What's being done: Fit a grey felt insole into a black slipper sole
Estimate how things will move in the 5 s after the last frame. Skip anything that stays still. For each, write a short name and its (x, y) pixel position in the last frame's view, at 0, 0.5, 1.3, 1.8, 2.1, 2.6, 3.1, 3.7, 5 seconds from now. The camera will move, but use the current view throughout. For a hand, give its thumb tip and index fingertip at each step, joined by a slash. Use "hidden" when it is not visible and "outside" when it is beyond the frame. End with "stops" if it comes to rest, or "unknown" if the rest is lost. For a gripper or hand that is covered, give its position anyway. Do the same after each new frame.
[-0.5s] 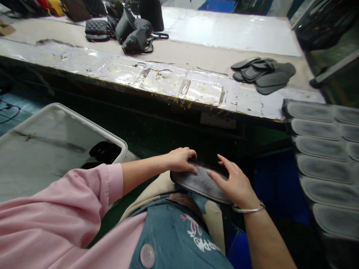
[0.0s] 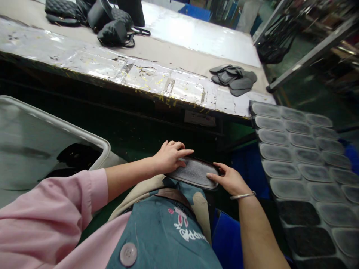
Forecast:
left hand: (184, 163)/(193, 153) (200, 196)/(207, 179) (207, 199)/(217, 178) (204, 188)/(211, 179) (204, 188)/(213, 179) (205, 188)/(213, 179) (206, 188)/(213, 179) (203, 189)/(213, 179) (203, 192)/(213, 180)
right hand: (209, 174)/(213, 164) (221, 178)/(222, 174) (218, 177)/(222, 189) (219, 178)/(221, 186) (229, 177)/(220, 176) (221, 176)/(209, 172) unknown

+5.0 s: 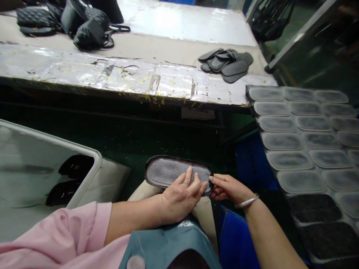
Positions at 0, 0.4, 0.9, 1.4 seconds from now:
right hand: (209, 177)/(208, 183) (212, 171)/(209, 182) (209, 172)/(213, 183) (211, 176)/(210, 182)

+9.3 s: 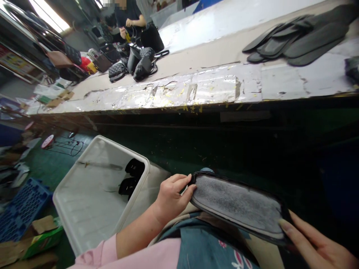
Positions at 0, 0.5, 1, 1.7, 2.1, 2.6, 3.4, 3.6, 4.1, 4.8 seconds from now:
black slipper sole with grey felt insole: (238, 206) (239, 206) (231, 203) (230, 203) (229, 204) (229, 203) stops
left hand: (193, 187)/(195, 178) (194, 203)/(197, 182) (186, 176)/(192, 171) (202, 175)/(205, 162) (219, 180)/(225, 172) (193, 172)/(201, 172) (195, 175)/(203, 173) (194, 178)/(202, 172) (190, 181)/(197, 172) (191, 187)/(195, 174)

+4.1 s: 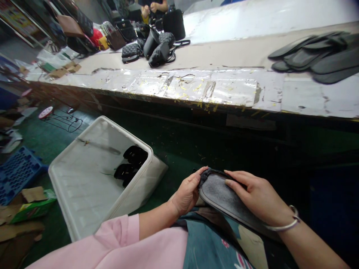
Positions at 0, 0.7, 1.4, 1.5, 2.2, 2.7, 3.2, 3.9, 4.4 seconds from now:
left hand: (202, 176)/(207, 168) (201, 182)/(204, 170) (205, 177)/(207, 167) (210, 176)/(211, 160) (230, 174)/(233, 178) (238, 179)/(240, 181) (237, 174)/(235, 179) (234, 184)/(237, 177) (230, 179)/(236, 180)
right hand: (228, 181)/(222, 174) (228, 181)/(222, 174) (243, 184)/(236, 166) (250, 185)/(243, 169) (255, 184)/(246, 184) (250, 186)/(242, 181) (250, 184)/(244, 183) (250, 185)/(242, 181) (253, 186)/(246, 189)

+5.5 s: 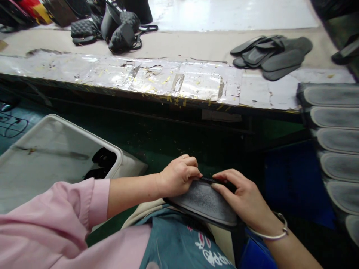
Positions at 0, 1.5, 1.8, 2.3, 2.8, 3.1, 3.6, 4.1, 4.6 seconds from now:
left hand: (197, 175)/(200, 180) (190, 176)/(193, 173) (202, 182)/(209, 171) (210, 188)/(211, 179) (209, 186)/(208, 181) (209, 183)/(209, 181) (194, 175)/(200, 178) (190, 176)/(200, 179) (190, 176)/(199, 178)
right hand: (216, 184)/(213, 177) (224, 187)/(219, 177) (222, 183)/(217, 181) (222, 181)/(223, 189) (226, 184)/(224, 188) (220, 186)/(213, 176) (221, 185)/(212, 177) (221, 187)/(208, 178) (221, 186)/(210, 171)

